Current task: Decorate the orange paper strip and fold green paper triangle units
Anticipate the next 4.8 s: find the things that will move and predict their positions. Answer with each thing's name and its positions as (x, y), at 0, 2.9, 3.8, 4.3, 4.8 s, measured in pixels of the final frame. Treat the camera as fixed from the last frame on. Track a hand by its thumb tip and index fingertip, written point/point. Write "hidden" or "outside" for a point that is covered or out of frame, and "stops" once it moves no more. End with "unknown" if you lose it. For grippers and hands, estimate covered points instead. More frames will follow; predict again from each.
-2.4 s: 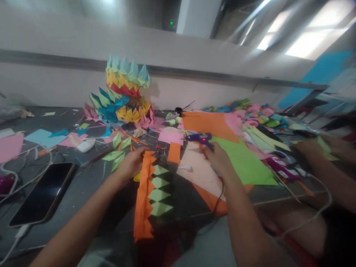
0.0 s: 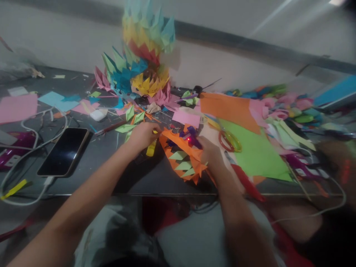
orange zigzag paper ring: (182, 155) (186, 145) (187, 148) (183, 137) (194, 177)
purple hot glue gun: (191, 138) hidden (229, 131) (222, 136) (227, 137)
left hand: (159, 134)/(159, 133) (162, 136)/(162, 137) (164, 139)/(164, 139) (135, 125)/(132, 126) (138, 138)/(134, 135)

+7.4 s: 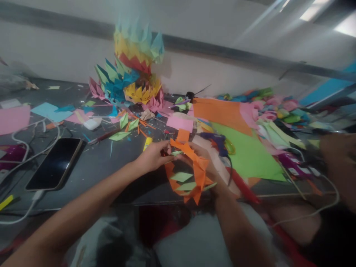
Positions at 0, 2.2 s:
orange zigzag paper ring: (189, 171) (183, 166)
folded green paper unit: (177, 153) (175, 171)
left hand: (177, 159)/(167, 155) (166, 144)/(167, 140)

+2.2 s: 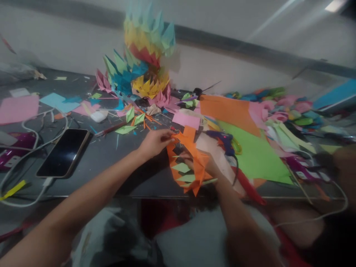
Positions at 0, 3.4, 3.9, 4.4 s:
orange zigzag paper ring: (188, 163) (196, 166) (193, 179) (194, 196)
folded green paper unit: (126, 130) (179, 154) (179, 156) (179, 160)
left hand: (173, 140)/(174, 136) (176, 151)/(176, 151) (172, 159)/(172, 159) (175, 162)/(169, 156)

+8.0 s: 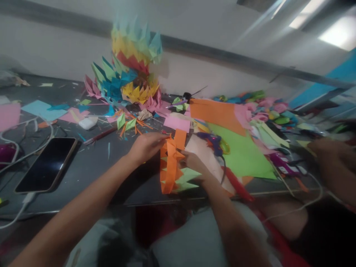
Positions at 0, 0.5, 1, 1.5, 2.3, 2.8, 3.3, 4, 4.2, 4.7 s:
orange zigzag paper ring: (171, 166) (165, 149) (161, 142) (172, 156) (176, 165) (176, 167) (174, 168) stops
purple hot glue gun: (211, 141) (209, 139) (207, 135) (203, 140) (181, 161) (178, 161) (176, 161) (196, 157) (203, 154) hidden
left hand: (163, 141)/(168, 139) (157, 132)/(159, 131) (157, 130)/(156, 133) (162, 140)/(159, 140) (162, 142)/(162, 142) stops

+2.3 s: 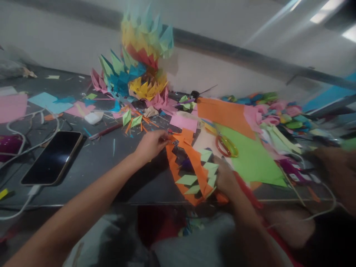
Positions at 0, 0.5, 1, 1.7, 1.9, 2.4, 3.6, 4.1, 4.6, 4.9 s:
orange zigzag paper ring: (189, 168) (189, 170) (186, 171) (186, 173) (185, 173) (184, 172) (185, 167) (190, 151) stops
purple hot glue gun: (188, 162) (185, 162) (183, 162) (205, 159) (214, 157) hidden (216, 144) (217, 148) (221, 148) (221, 148)
folded green paper unit: (136, 122) (136, 122) (136, 122) (136, 122) (136, 122) (136, 122) (136, 122) (140, 122) (160, 121) (190, 159)
left hand: (168, 141)/(169, 141) (168, 141)/(168, 141) (168, 141)/(168, 142) (168, 142)/(168, 143) (168, 141)/(167, 142) (168, 142)/(167, 142) (166, 141)/(168, 141) (138, 125)/(138, 126) (159, 125)/(156, 117) (185, 161)/(187, 162)

